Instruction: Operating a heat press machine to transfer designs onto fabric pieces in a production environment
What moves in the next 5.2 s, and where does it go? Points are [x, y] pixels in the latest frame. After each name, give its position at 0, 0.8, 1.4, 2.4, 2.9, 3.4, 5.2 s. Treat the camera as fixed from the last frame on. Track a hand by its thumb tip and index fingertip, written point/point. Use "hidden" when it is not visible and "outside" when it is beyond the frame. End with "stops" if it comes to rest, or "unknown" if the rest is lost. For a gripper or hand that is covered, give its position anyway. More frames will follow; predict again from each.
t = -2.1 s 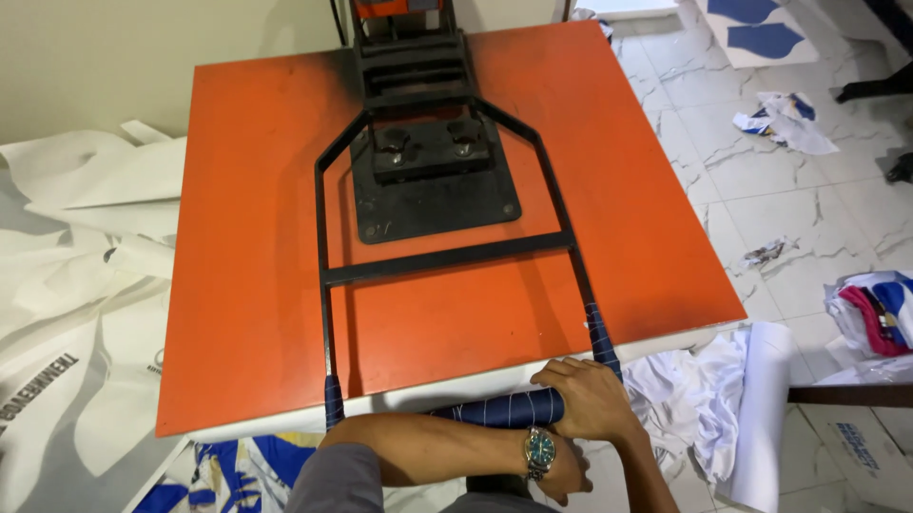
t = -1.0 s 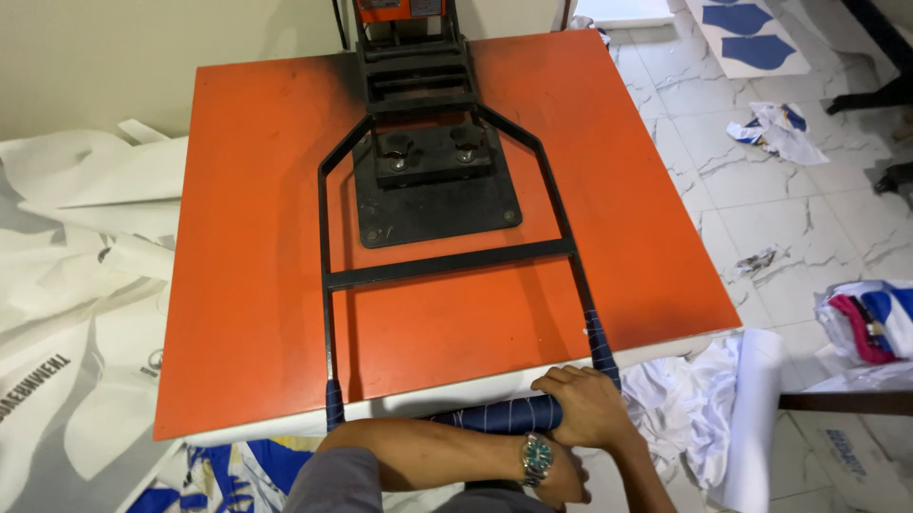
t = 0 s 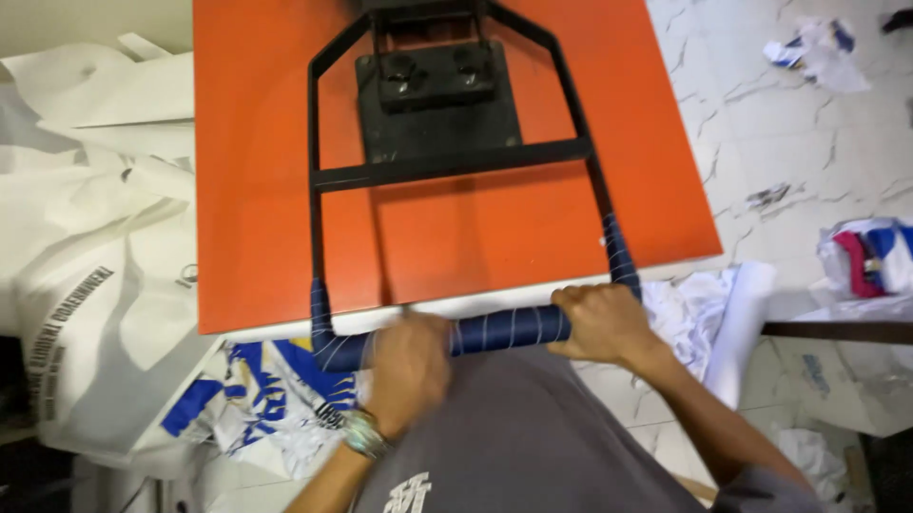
orange heat press top with lever handle: [445, 157] outside stops
white padded sliding press bed: [456, 305] [466, 311] [484, 321] [469, 357] stops
white transfer paper sheet with faint print: hidden hidden [439, 309] [352, 463] [81, 360] outside [145, 216]
long white fabric with blue and yellow print: [685, 316] [685, 316] [685, 316] [685, 316] [685, 316] [685, 316] [240, 382]
left hand: [450, 366]/[445, 372] [445, 357]/[437, 333] [453, 468]/[451, 445] outside outside outside outside/[208, 511]
right hand: [549, 345]/[566, 313] [482, 361]/[479, 343] [472, 463]/[482, 443] unknown

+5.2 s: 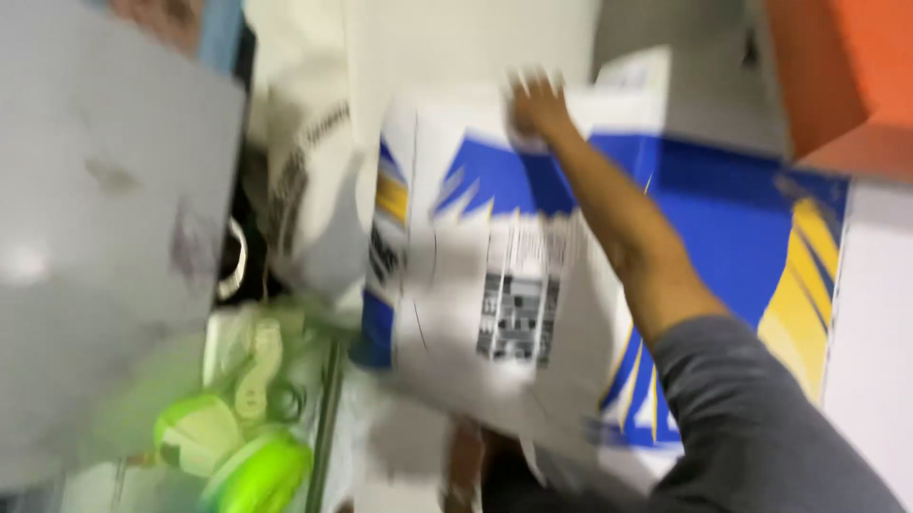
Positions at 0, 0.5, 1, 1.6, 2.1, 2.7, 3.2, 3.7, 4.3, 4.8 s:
long white fabric with blue and yellow print: [599, 285] [583, 270] [568, 271] [534, 263] [591, 277] [857, 355] outside outside outside outside
left hand: [472, 421]/[478, 400] [416, 401]/[418, 389] [450, 394]/[455, 385] [423, 397]/[410, 382] [644, 390]/[612, 351] [659, 406]/[619, 361] [751, 455]/[730, 428] [837, 481]/[837, 466] [820, 459]/[819, 452] [824, 453]/[819, 450]
right hand: [512, 98]/[515, 80] [500, 82]/[506, 76] [546, 77]/[538, 73] [486, 98]/[480, 77] [606, 191]/[611, 165] [614, 290]/[609, 273] outside outside outside outside

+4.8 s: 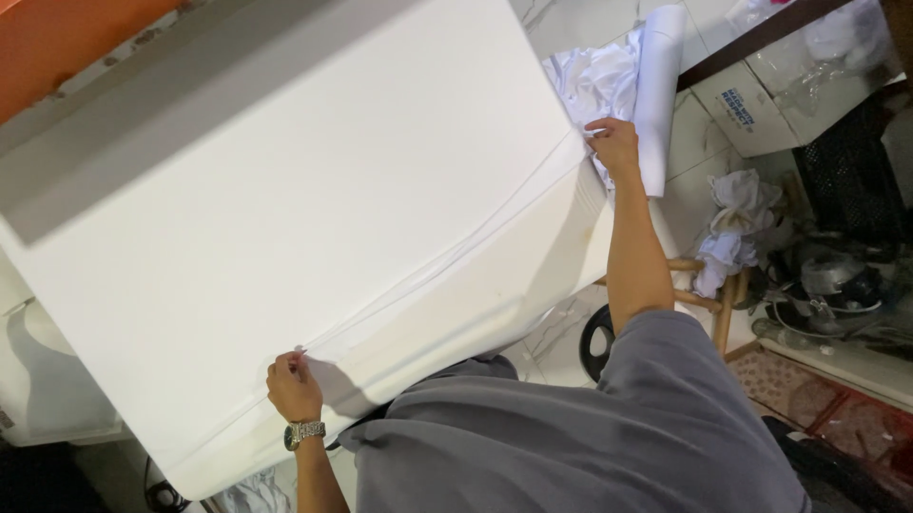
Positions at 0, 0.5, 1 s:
long white fabric with blue and yellow print: [300, 207] [297, 199] [319, 220]
left hand: [298, 355]/[299, 353] [353, 354]/[342, 341] [348, 358]/[343, 359]
right hand: [587, 139]/[587, 128] [609, 146]/[618, 138] [621, 181]/[635, 166]

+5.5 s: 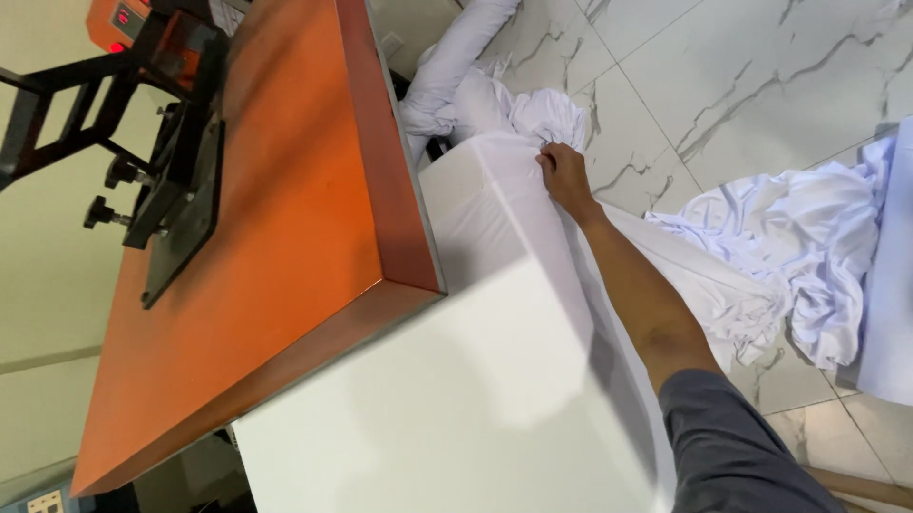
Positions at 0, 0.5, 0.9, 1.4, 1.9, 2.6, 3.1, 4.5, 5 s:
long white fabric with blue and yellow print: [478, 370] [476, 370] [456, 400] [430, 397] stops
right hand: [537, 155]/[541, 156] [533, 153]/[536, 150] [523, 198]/[524, 181] outside outside outside outside outside outside

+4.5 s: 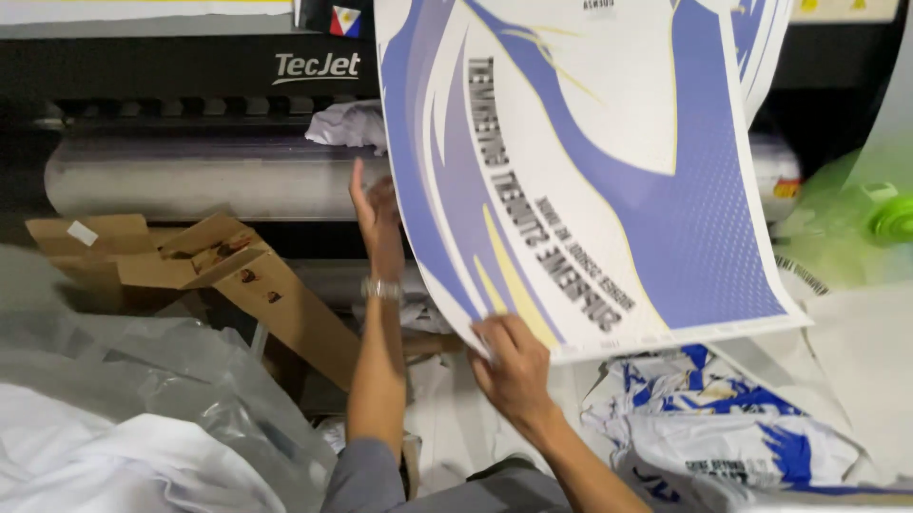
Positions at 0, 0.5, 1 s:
transfer sheet with purple-blue design and mirrored text: [585, 171] [602, 320] outside
left hand: [385, 192]/[356, 165] [411, 207]/[420, 197] [705, 330]/[740, 327]
right hand: [478, 347]/[478, 330] outside outside

